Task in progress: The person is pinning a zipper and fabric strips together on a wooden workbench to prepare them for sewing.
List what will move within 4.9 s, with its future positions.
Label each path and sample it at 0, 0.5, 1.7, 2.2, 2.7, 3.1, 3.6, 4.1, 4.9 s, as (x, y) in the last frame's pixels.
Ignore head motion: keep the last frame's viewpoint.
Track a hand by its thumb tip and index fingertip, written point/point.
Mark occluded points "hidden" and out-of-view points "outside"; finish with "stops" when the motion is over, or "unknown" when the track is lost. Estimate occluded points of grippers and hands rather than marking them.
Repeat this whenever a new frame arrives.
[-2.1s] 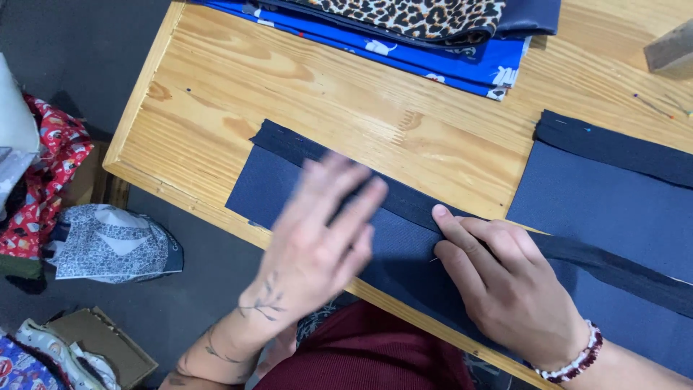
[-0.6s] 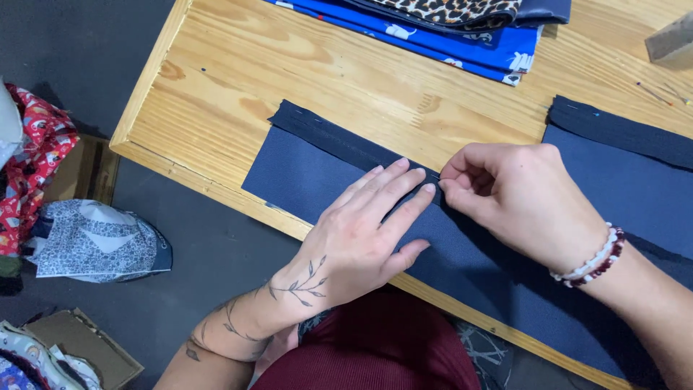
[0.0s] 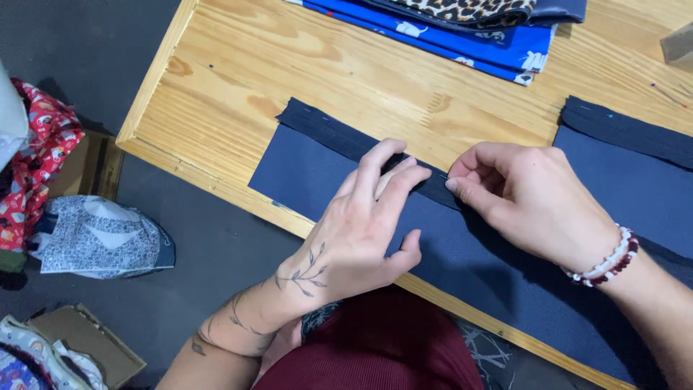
long navy fabric strip: (547, 298) (546, 302) (542, 299) (537, 297) (540, 298) (537, 285) (467, 245) (461, 238) (460, 252)
long black zipper: (650, 249) (623, 241) (616, 230) (605, 226) (605, 231) (572, 221) (501, 185) (494, 179) (493, 203)
pin with dark blue head: (445, 177) (441, 176) (440, 174) (435, 172) (424, 168) (340, 123) stops
left hand: (413, 233)/(427, 176) (417, 230)/(422, 175) (426, 223)/(425, 169) (424, 222)/(420, 164) (426, 227)/(414, 145) (400, 216)/(399, 159) (432, 223)/(436, 169) (433, 226)/(430, 165) (425, 224)/(426, 166)
right hand: (453, 186)/(458, 194) (448, 179)/(449, 186) (451, 177)/(451, 186) (446, 176)/(445, 182) (428, 182)/(468, 159) (551, 135)/(569, 139) (658, 109)/(680, 107) (634, 137)/(634, 121) (525, 210)/(524, 209)

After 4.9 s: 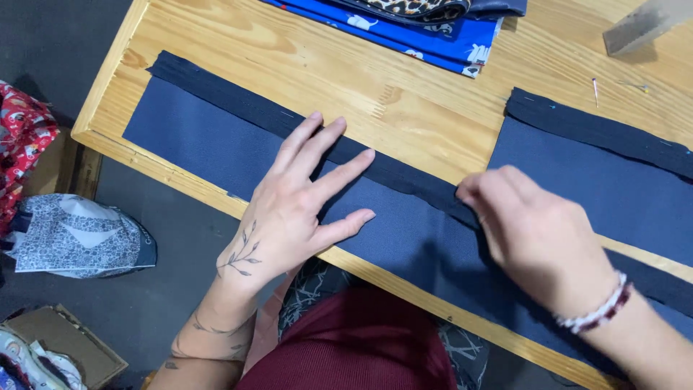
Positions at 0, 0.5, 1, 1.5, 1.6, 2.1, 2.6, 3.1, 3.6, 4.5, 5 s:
long navy fabric strip: (406, 241) (397, 238) (402, 234) (410, 236) (410, 236) (417, 240) (441, 251) (432, 256) (429, 254) (420, 252) (420, 254)
long black zipper: (436, 193) (402, 177) (424, 186) (437, 189) (437, 189) (442, 195) (459, 201) (448, 200) (440, 196) (432, 196) (435, 201)
pin with orange head: hidden (414, 234) (424, 221) (438, 214) (439, 217) (437, 242) (469, 193) (445, 189) (442, 183) (433, 180) (425, 179)
left hand: (371, 213)/(370, 156) (367, 209)/(374, 157) (359, 197)/(336, 129) (355, 200)/(365, 151) (355, 200)/(365, 152) (394, 215)/(405, 166) (416, 229)/(443, 190) (412, 232)/(441, 192) (417, 234)/(432, 191) (401, 221)/(398, 217) (398, 217)/(416, 175)
right hand: (468, 200)/(468, 199) (422, 230)/(409, 202) (435, 222)/(432, 213) (452, 215)/(448, 207) (451, 218)/(449, 209) (453, 248)/(451, 236) (488, 188)/(477, 183) (458, 200)/(460, 205) (457, 196)/(455, 197) (446, 183)/(444, 191) (430, 188)/(461, 169)

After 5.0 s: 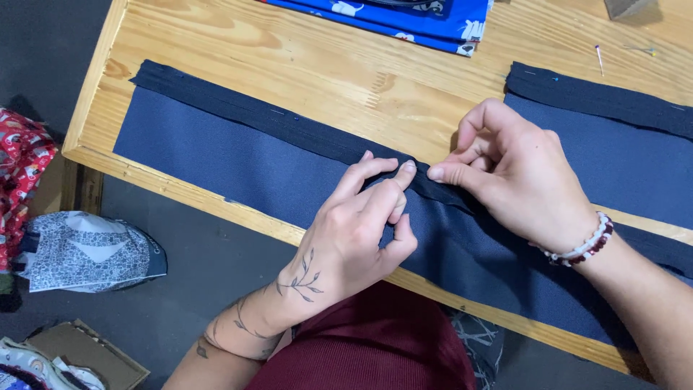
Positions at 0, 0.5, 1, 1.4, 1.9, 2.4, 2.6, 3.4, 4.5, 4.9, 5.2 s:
long navy fabric strip: (424, 245) (422, 237) (424, 232) (412, 227) (421, 224) (426, 217) (423, 218) (428, 231) (432, 239) (428, 237) (426, 234)
long black zipper: (435, 190) (446, 190) (447, 186) (450, 185) (449, 180) (453, 178) (450, 177) (447, 181) (458, 192) (453, 190) (451, 188)
pin with light blue head: (638, 48) (638, 48) (638, 48) (638, 48) (638, 48) (638, 48) (638, 48) (638, 48) (641, 45) (632, 147) (625, 230)
left hand: (398, 209)/(413, 164) (437, 249)/(439, 175) (400, 239)/(382, 144) (533, 287)/(542, 216) (539, 283)/(542, 205) (537, 275)/(538, 203) (539, 277)/(538, 199) (555, 309)/(564, 212) (572, 319)/(599, 237) (571, 313)/(594, 232) (570, 309)/(593, 229)
right hand: (430, 175)/(461, 153) (466, 211)/(462, 189) (555, 237)/(516, 217) (584, 265)/(546, 232) (627, 271)/(594, 244) (629, 270)/(600, 244) (624, 268)/(600, 244) (610, 262)/(583, 229) (653, 42)/(660, 53) (639, 191)/(629, 179) (617, 233)/(615, 237)

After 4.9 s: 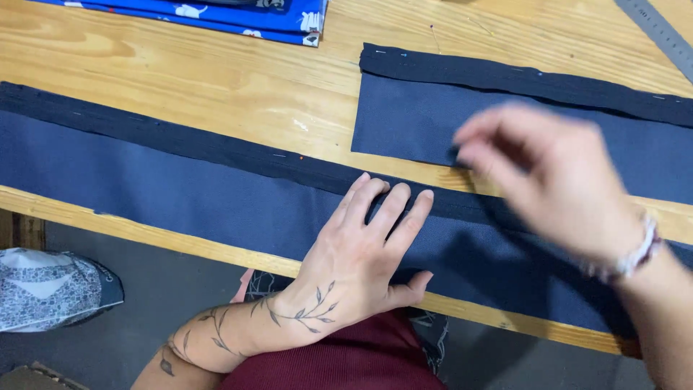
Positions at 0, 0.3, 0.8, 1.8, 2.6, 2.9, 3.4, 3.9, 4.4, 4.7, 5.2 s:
long navy fabric strip: (288, 220) (288, 218) (288, 215) (288, 219) (286, 220) (270, 223) (142, 199) (158, 204) (156, 190) (164, 178) (170, 169)
long black zipper: (307, 172) (307, 171) (309, 170) (310, 171) (307, 173) (296, 174) (176, 147) (179, 155) (178, 142) (186, 133) (192, 127)
pin with light blue head: (455, 117) (443, 190) (438, 190) (431, 190) (292, 157) stops
pin with yellow head: (493, 18) (493, 18) (493, 18) (493, 18) (493, 18) (490, 20) (484, 24) (478, 28) (417, 224) (426, 231) (435, 209)
left hand: (429, 274)/(428, 195) (429, 270)/(429, 192) (432, 270)/(422, 189) (431, 264)/(411, 188) (430, 272)/(426, 198) (418, 278)/(410, 200) (300, 245)/(284, 168) (417, 277)/(401, 199) (403, 271)/(394, 210) (380, 244)/(366, 192) (385, 249)/(378, 187)
right hand: (463, 152)/(458, 143) (458, 194)/(457, 197) (454, 200)/(455, 201) (445, 188)/(443, 197) (473, 125)/(484, 121) (485, 40)/(509, 40) unknown

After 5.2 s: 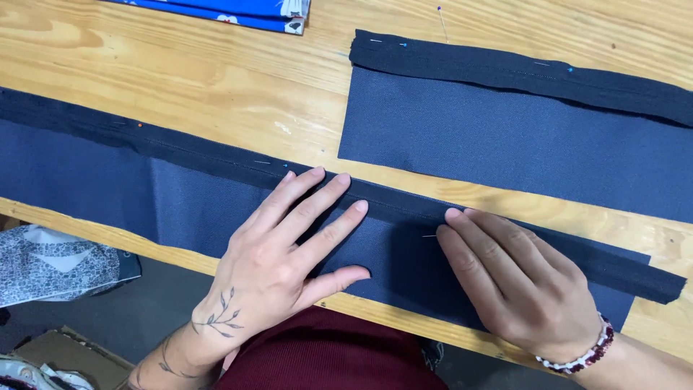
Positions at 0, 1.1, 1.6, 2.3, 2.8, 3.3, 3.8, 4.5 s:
long navy fabric strip: (121, 191) (131, 198) (130, 203) (124, 199) stops
pin with yellow head: (429, 236) (460, 245) (461, 249) (448, 224) (439, 210) (441, 211) (440, 211) (435, 208)
left hand: (372, 274)/(364, 207) (395, 265)/(371, 195) (442, 289)/(420, 208) (446, 285)/(431, 209) (441, 284)/(427, 211) (443, 283)/(427, 211) (432, 286)/(420, 216) (426, 279)/(413, 214)
right hand: (456, 251)/(442, 232) (479, 247)/(476, 244) (492, 252)/(475, 247) (470, 225)/(462, 216) (456, 220)/(455, 227) (463, 214)/(466, 230) (460, 215)/(462, 221) (449, 211)/(450, 218)

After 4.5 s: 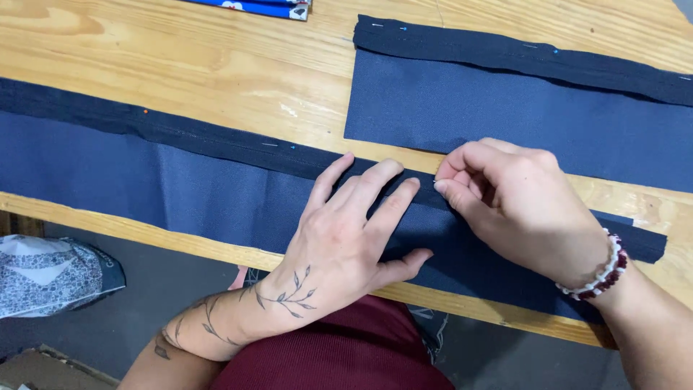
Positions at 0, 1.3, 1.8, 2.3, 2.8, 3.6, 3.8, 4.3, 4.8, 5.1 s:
long navy fabric strip: (126, 179) (118, 188) (51, 195) (32, 195) (48, 200) (116, 184) (134, 182) (148, 177) (138, 182) (139, 180)
long black zipper: (152, 126) (143, 135) (73, 138) (53, 138) (67, 145) (129, 134) (147, 135) (160, 129) (148, 132) (146, 132)
pin with yellow head: (433, 182) (420, 180) (358, 179) stops
pin with purple head: (440, 13) (440, 13) (440, 13) (440, 13) (479, 79) (541, 186) (537, 206) (539, 194) (505, 213) (503, 211)
left hand: (429, 249)/(415, 184) (421, 246)/(413, 207) (356, 258)/(354, 206) (347, 254)/(349, 214) (450, 324)/(447, 240) (489, 322)/(479, 241) (514, 352)/(492, 234) (517, 353)/(507, 227) (507, 356)/(500, 226) (510, 354)/(501, 226)
right hand: (446, 186)/(447, 193) (426, 194)/(445, 167) outside outside/(465, 4) (438, 11)/(442, 20) (566, 178)/(561, 187) (559, 198)/(549, 200) (557, 192)/(558, 193) (524, 222)/(520, 222) (519, 218)/(520, 219)

